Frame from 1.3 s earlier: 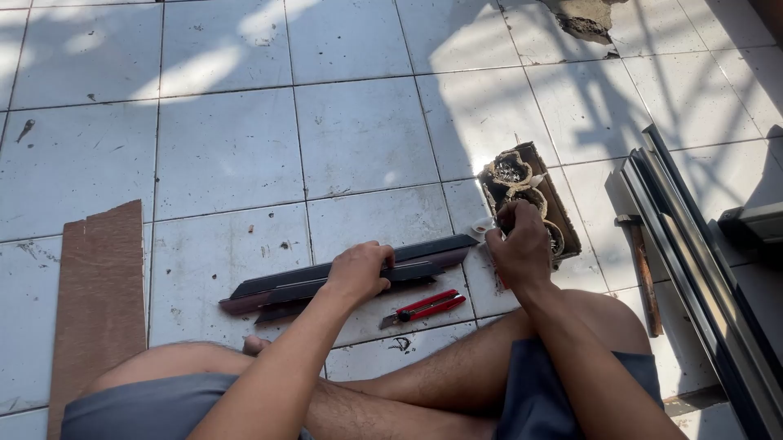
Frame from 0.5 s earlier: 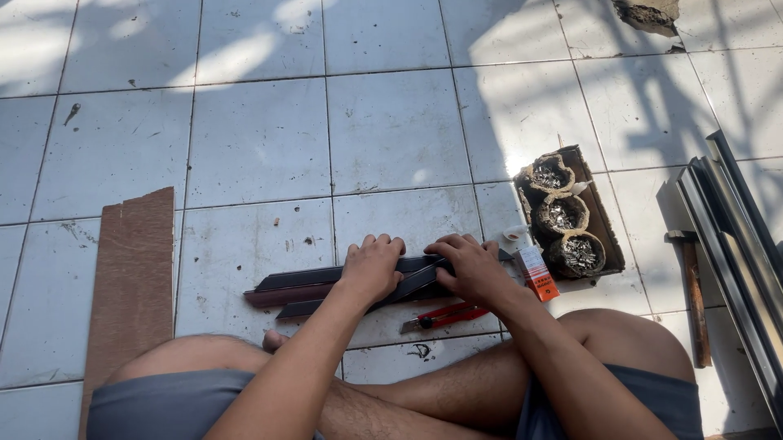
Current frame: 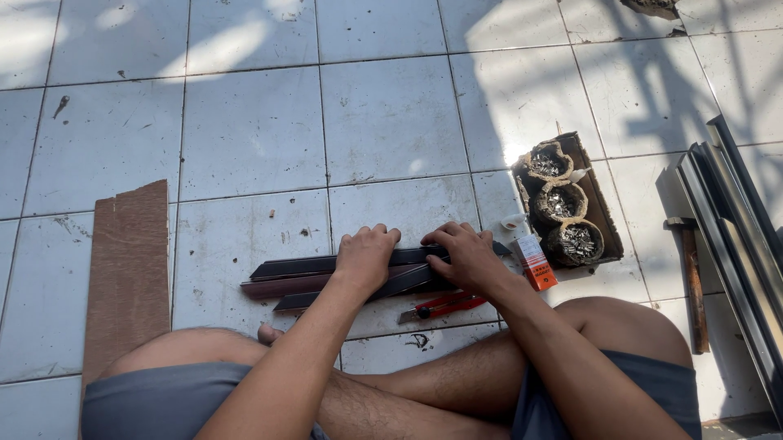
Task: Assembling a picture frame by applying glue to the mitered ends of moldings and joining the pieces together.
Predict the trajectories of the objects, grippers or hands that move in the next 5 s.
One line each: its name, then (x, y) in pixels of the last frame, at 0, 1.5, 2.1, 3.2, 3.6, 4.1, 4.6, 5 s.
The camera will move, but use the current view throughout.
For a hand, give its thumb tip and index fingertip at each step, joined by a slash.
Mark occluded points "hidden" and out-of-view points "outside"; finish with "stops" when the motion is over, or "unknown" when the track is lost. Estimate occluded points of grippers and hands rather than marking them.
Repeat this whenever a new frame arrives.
long maroon mitered molding: (382, 259) (330, 196) (313, 189) (314, 184) stops
left hand: (378, 259)/(393, 241) (385, 192)/(392, 245) (411, 234)/(413, 227) (417, 229)/(413, 233) (412, 238)/(414, 229) (421, 226)/(415, 227) (416, 226)/(410, 232) (403, 216)/(397, 222)
right hand: (428, 258)/(424, 242) (430, 225)/(420, 235) (436, 210)/(412, 222) (430, 201)/(410, 213) (428, 201)/(410, 214) (426, 198)/(409, 213) (424, 203)/(409, 210) (413, 224)/(402, 210)

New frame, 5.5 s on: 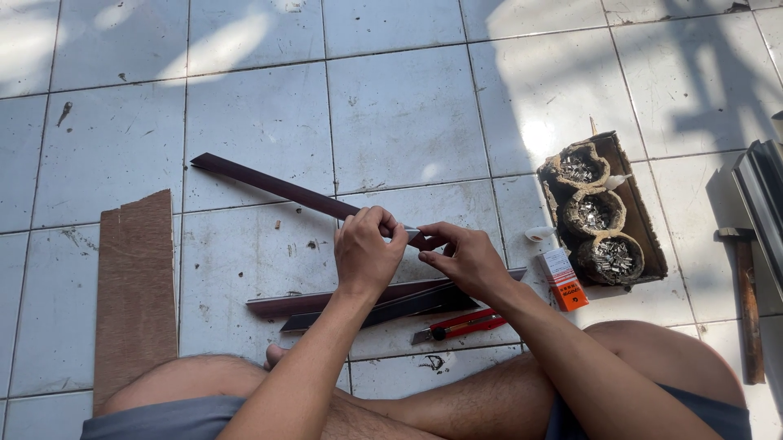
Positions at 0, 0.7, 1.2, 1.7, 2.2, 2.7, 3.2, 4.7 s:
long maroon mitered molding: (312, 200) (308, 205) (306, 210) stops
short maroon mitered molding: (409, 299) (409, 299) (409, 299) (387, 309) (414, 197) (421, 194) (381, 169) (392, 185)
long maroon mitered molding: (387, 293) (387, 293) (387, 293) (387, 293) (387, 293) (387, 293) (375, 322) (374, 324)
short black-backed mitered molding: (380, 314) (380, 314) (380, 314) (380, 314) (380, 314) (380, 314) (376, 338) (376, 342)
red utility knife: (462, 325) (462, 325) (462, 325) (462, 325) (462, 325) (462, 325) (466, 352) (466, 364)
left hand: (397, 230)/(394, 236) (389, 225)/(388, 233) (381, 208)/(374, 220) (387, 209)/(380, 218) (405, 207)/(385, 205) (431, 244)/(427, 234) (407, 225)/(403, 211) (417, 240)/(410, 238)
right hand: (420, 254)/(416, 230) (428, 250)/(422, 234) (431, 255)/(437, 257) (425, 311)/(414, 291) (430, 225)/(419, 218) (428, 220)/(421, 215) (423, 315)/(407, 314) (425, 242)/(435, 231)

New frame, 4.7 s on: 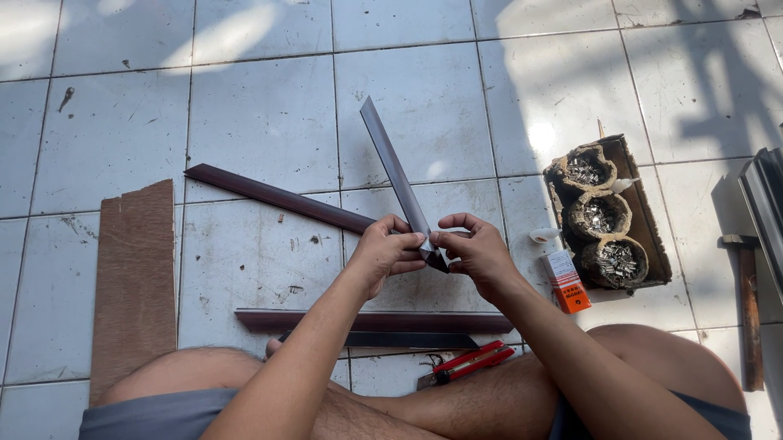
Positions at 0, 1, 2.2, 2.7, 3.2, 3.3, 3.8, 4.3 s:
long maroon mitered molding: (308, 208) (306, 206) (310, 235) stops
short maroon mitered molding: (399, 181) (423, 166) (444, 168) stops
left hand: (423, 237)/(416, 236) (416, 249)/(420, 227) (425, 256)/(423, 243) stops
right hand: (431, 239)/(440, 229) (446, 237)/(451, 232) (445, 234)/(454, 251) stops

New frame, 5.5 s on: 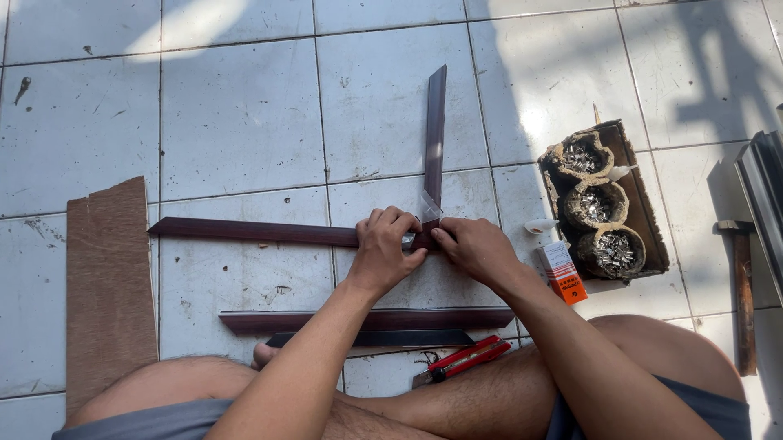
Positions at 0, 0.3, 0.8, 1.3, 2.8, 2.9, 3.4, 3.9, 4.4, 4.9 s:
left hand: (423, 251)/(418, 235) (422, 251)/(418, 236) (421, 251)/(416, 236) (424, 254)/(439, 221) (425, 255)/(441, 233) (425, 254)/(440, 232) (426, 255)/(437, 237) (425, 253)/(440, 232) (423, 253)/(436, 219) (424, 254)/(434, 220)
right hand: (437, 228)/(444, 245) (435, 228)/(446, 246) (438, 226)/(447, 245) (437, 232)/(444, 246) (433, 238)/(443, 262) (434, 238)/(444, 261) (442, 245)/(442, 264) (435, 242)/(440, 263) (445, 228)/(447, 250) (438, 225)/(443, 244)

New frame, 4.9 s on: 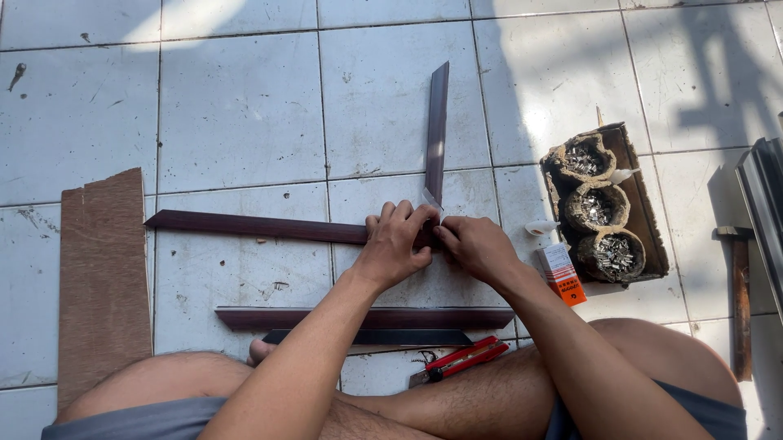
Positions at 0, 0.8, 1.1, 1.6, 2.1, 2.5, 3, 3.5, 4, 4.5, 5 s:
left hand: (424, 253)/(435, 219) (424, 253)/(437, 219) (425, 253)/(439, 221) (426, 248)/(423, 227) (427, 250)/(416, 232) (428, 247)/(416, 232) (426, 248)/(417, 236) (426, 248)/(417, 235) (428, 248)/(419, 230) (427, 250)/(441, 219) (428, 251)/(440, 234)
right hand: (439, 224)/(443, 243) (439, 227)/(443, 245) (438, 231)/(444, 251) (439, 226)/(443, 241) (439, 225)/(443, 241) (440, 226)/(442, 241) (438, 226)/(444, 241) (440, 225)/(445, 243) (438, 225)/(447, 242) (441, 232)/(447, 247) (450, 240)/(449, 257)

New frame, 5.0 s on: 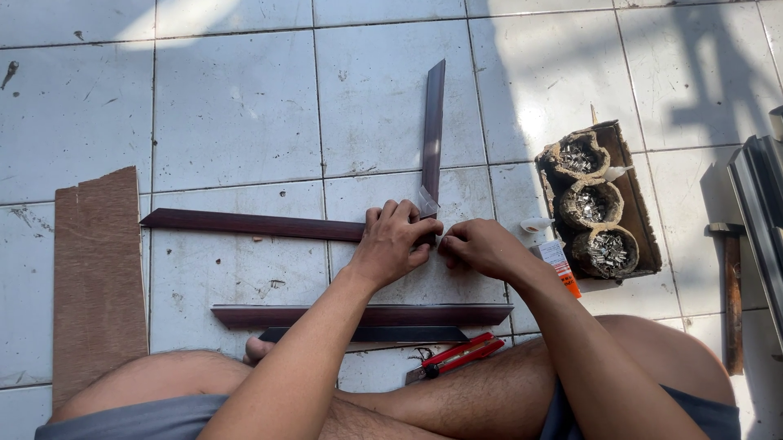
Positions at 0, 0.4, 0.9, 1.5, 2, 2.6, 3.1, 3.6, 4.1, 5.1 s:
small white glue bottle: (535, 224) (535, 224) (535, 224) (535, 224) (535, 224) (535, 224) (535, 224) (535, 224) (536, 227) (462, 250)
right hand: (446, 237)/(446, 254) (436, 241)/(438, 261) (440, 240)/(437, 258) (443, 240)/(437, 256) (439, 243)/(439, 257) (440, 242)/(441, 257) (446, 245)/(447, 256) (663, 199)/(659, 206) (540, 233)/(540, 214) (458, 268)/(456, 239)

